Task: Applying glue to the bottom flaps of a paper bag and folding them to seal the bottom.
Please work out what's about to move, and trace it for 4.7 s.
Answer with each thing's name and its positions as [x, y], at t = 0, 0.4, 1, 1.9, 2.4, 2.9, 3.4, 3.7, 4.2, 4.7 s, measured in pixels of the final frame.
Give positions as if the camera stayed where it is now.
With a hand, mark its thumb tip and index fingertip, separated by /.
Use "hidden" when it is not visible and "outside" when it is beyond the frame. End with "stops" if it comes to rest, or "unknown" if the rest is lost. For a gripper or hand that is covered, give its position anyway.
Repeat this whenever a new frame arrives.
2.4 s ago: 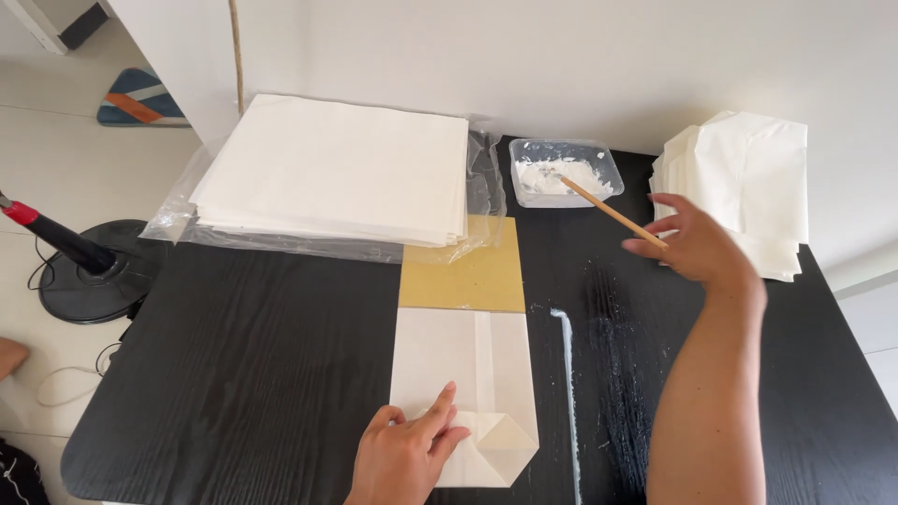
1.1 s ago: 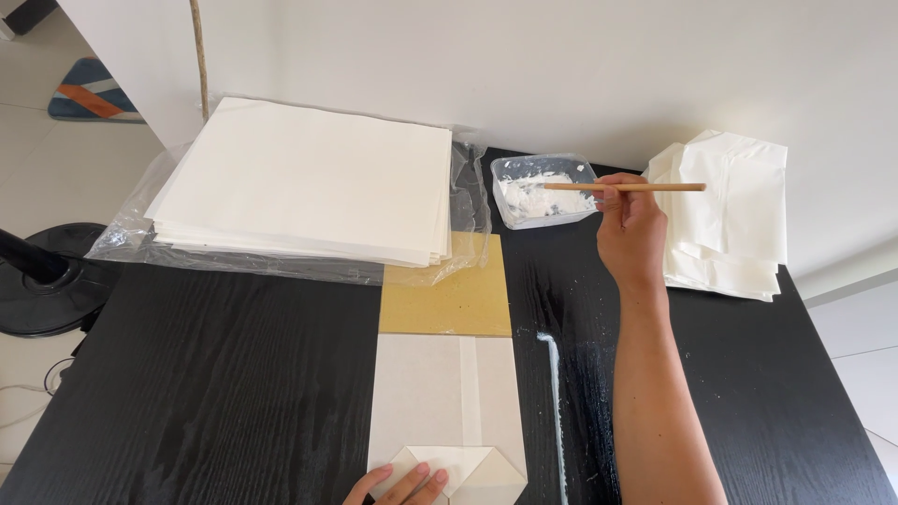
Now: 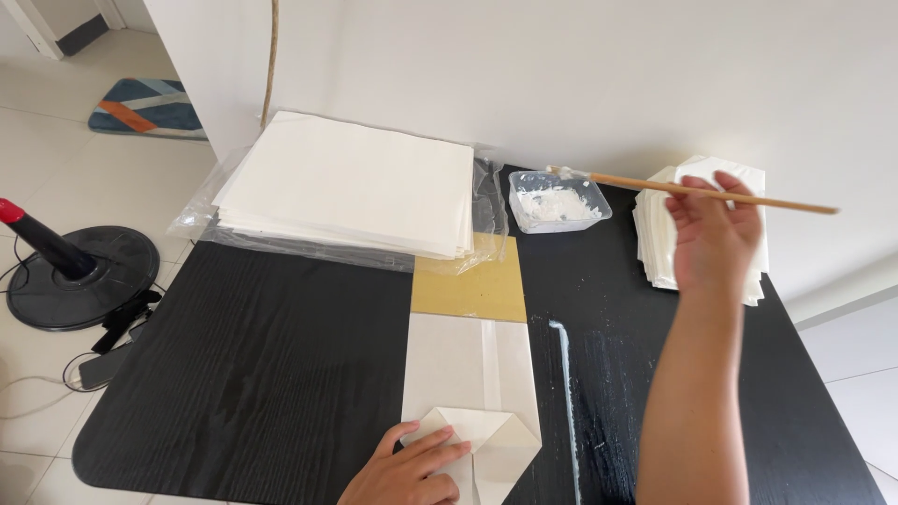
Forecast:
wooden glue brush: [695, 192] [663, 373] [651, 471] [657, 488] outside [662, 493] [677, 504] [670, 504] outside outside
left hand: outside outside/[452, 497] outside/[471, 418] outside/[475, 424] outside/[478, 426] outside/[476, 425] outside/[481, 438] outside/[478, 434] outside/[477, 431] outside/[486, 452]
right hand: [696, 188]/[719, 181] [667, 379]/[670, 345] [607, 487]/[607, 457] [610, 499]/[616, 475] outside/[662, 485] [615, 504]/[620, 482] outside/[683, 490] outside/[630, 491] outside/[681, 492] outside/[644, 504]

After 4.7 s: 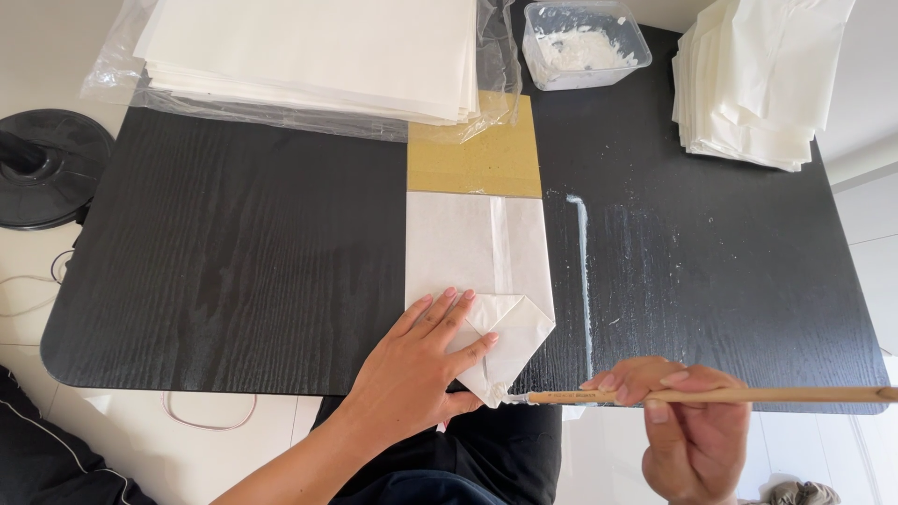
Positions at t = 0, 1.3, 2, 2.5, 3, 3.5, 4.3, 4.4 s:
wooden glue brush: [702, 396] [703, 361] [702, 374] [674, 421] [695, 420] [693, 395] [696, 374] [704, 376]
left hand: [481, 400]/[493, 335] [482, 407]/[475, 303] [475, 409]/[460, 310] [467, 404]/[456, 317] [461, 402]/[456, 320] [456, 401]/[454, 324] [461, 406]/[454, 324] [462, 406]/[453, 324]
right hand: [655, 404]/[670, 385] [701, 367]/[721, 351] [664, 382]/[684, 366] [621, 423]/[640, 415] [664, 424]/[696, 417] [645, 394]/[675, 394] [666, 380]/[700, 366] [689, 378]/[732, 363]

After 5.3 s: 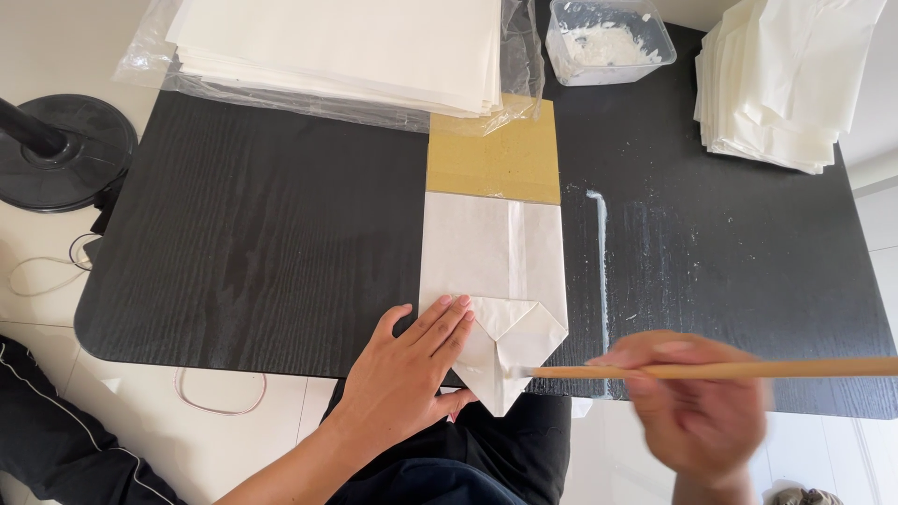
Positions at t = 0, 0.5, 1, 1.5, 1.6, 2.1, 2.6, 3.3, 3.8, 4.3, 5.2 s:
wooden glue brush: [702, 370] [664, 352] [697, 358] [730, 411] [732, 438] [582, 465] [569, 477] [601, 464] [576, 463] [571, 473] [688, 482]
left hand: [478, 392]/[469, 312] [474, 396]/[465, 303] [471, 395]/[474, 315] [475, 396]/[474, 319] [474, 397]/[474, 320] [473, 393]/[474, 316] [473, 393]/[474, 317] [471, 394]/[472, 318] [473, 392]/[470, 316] [468, 389]/[471, 316] [472, 397]/[480, 329]
right hand: [636, 377]/[667, 351] [625, 359]/[654, 348] [667, 364]/[692, 351] [727, 407]/[759, 400] [717, 439]/[728, 432] outside outside outside outside/[617, 503] outside [667, 481]/[677, 469]

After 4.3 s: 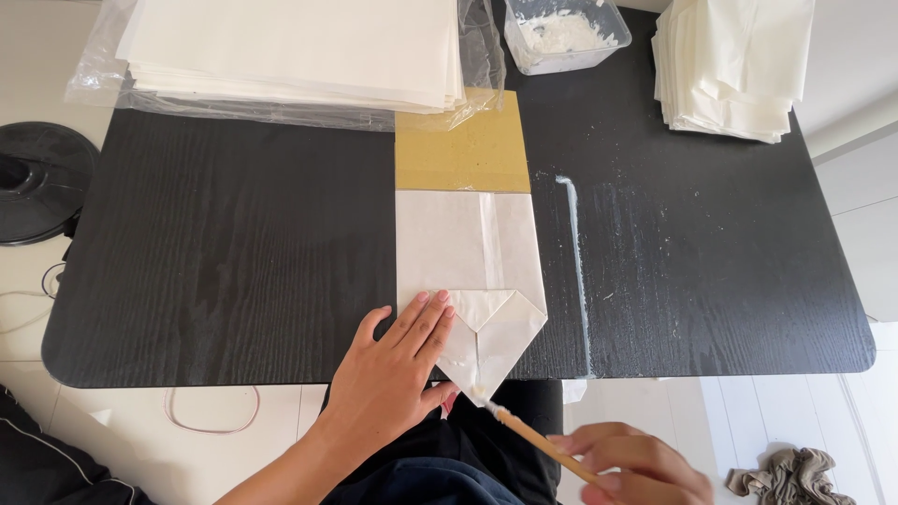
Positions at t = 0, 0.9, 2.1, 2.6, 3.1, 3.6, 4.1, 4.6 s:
wooden glue brush: [556, 452] [666, 448] [584, 442] [546, 467] [574, 446] [525, 456] [530, 445] [571, 452]
left hand: [455, 381]/[451, 309] [460, 389]/[461, 321] [465, 384]/[449, 308] [457, 384]/[448, 309] [442, 385]/[446, 311] [439, 386]/[443, 312] [438, 388]/[442, 313] [432, 393]/[442, 317]
right hand: [585, 481]/[602, 480] [646, 449]/[655, 437] [617, 494]/[622, 477] [580, 503]/[593, 494] [592, 472]/[600, 467] [553, 486]/[564, 478] [551, 461]/[562, 458] [559, 449]/[568, 447]

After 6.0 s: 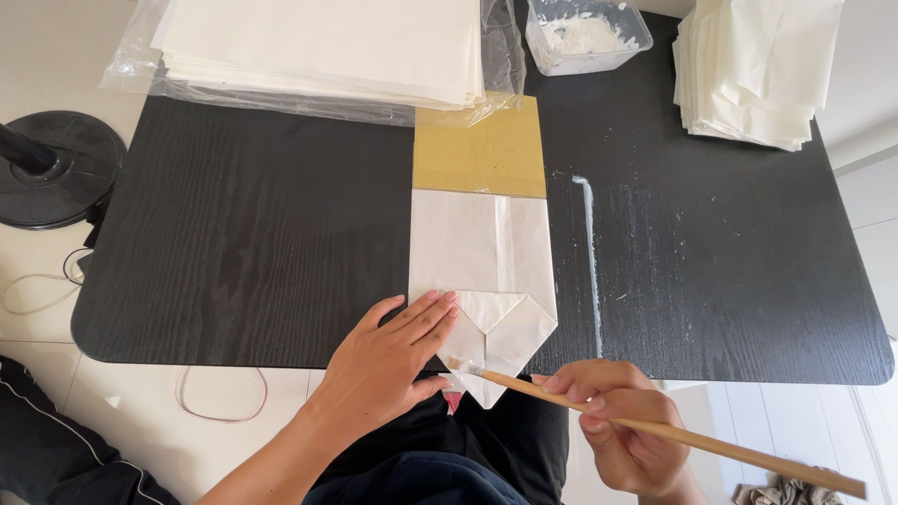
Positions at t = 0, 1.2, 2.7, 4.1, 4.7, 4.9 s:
wooden glue brush: [652, 426] [662, 439] [673, 436] [692, 436] [709, 440] [723, 407]
left hand: [449, 379]/[456, 309] [455, 377]/[456, 307] [461, 376]/[455, 309] [461, 368]/[468, 311] [454, 359]/[469, 311] [462, 364]/[470, 311]
right hand: [598, 412]/[596, 414] [644, 438]/[648, 443] [629, 428]/[625, 429] [644, 425]/[643, 431] [684, 435]/[684, 432] [737, 414]/[733, 412]

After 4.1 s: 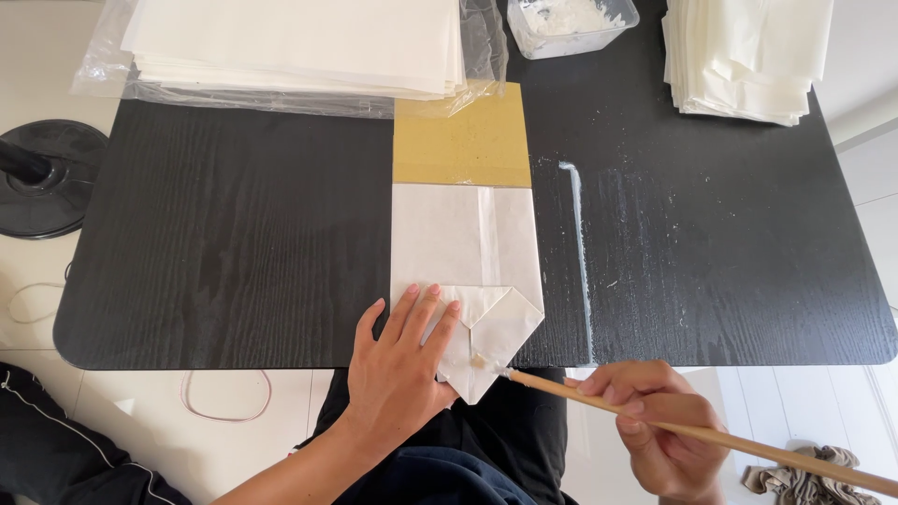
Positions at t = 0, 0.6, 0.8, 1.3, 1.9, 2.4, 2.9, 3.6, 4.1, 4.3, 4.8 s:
wooden glue brush: [681, 426] [697, 430] [713, 396] [736, 191] [660, 34] [644, 41] stops
white paper bag: [466, 278] [466, 275] [466, 277] [467, 274] [468, 273] [468, 268] [454, 309] [456, 319] [453, 319] [448, 324] [443, 386]
yellow cardboard template: [460, 135] [460, 135] [460, 135] [460, 135] [460, 135] [460, 135] [458, 166] [480, 174] [500, 172] [464, 223] [452, 273]
left hand: [451, 363]/[454, 306] [443, 354]/[455, 305] [452, 359]/[455, 306] [471, 373]/[455, 298] [489, 347]/[465, 287] [453, 320]/[467, 328] [457, 412]/[474, 357] [459, 422]/[463, 366] [453, 440]/[452, 369] [404, 423]/[398, 359] [425, 409]/[409, 345]
right hand: [631, 417]/[630, 423] [670, 426]/[671, 423] [726, 403]/[723, 400] [730, 183]/[746, 181] [643, 26]/[647, 22] [594, 89]/[634, 74] [485, 143]/[505, 115] [513, 136]/[534, 123] [565, 144]/[567, 137] [548, 275]/[539, 267] [466, 354]/[456, 308]

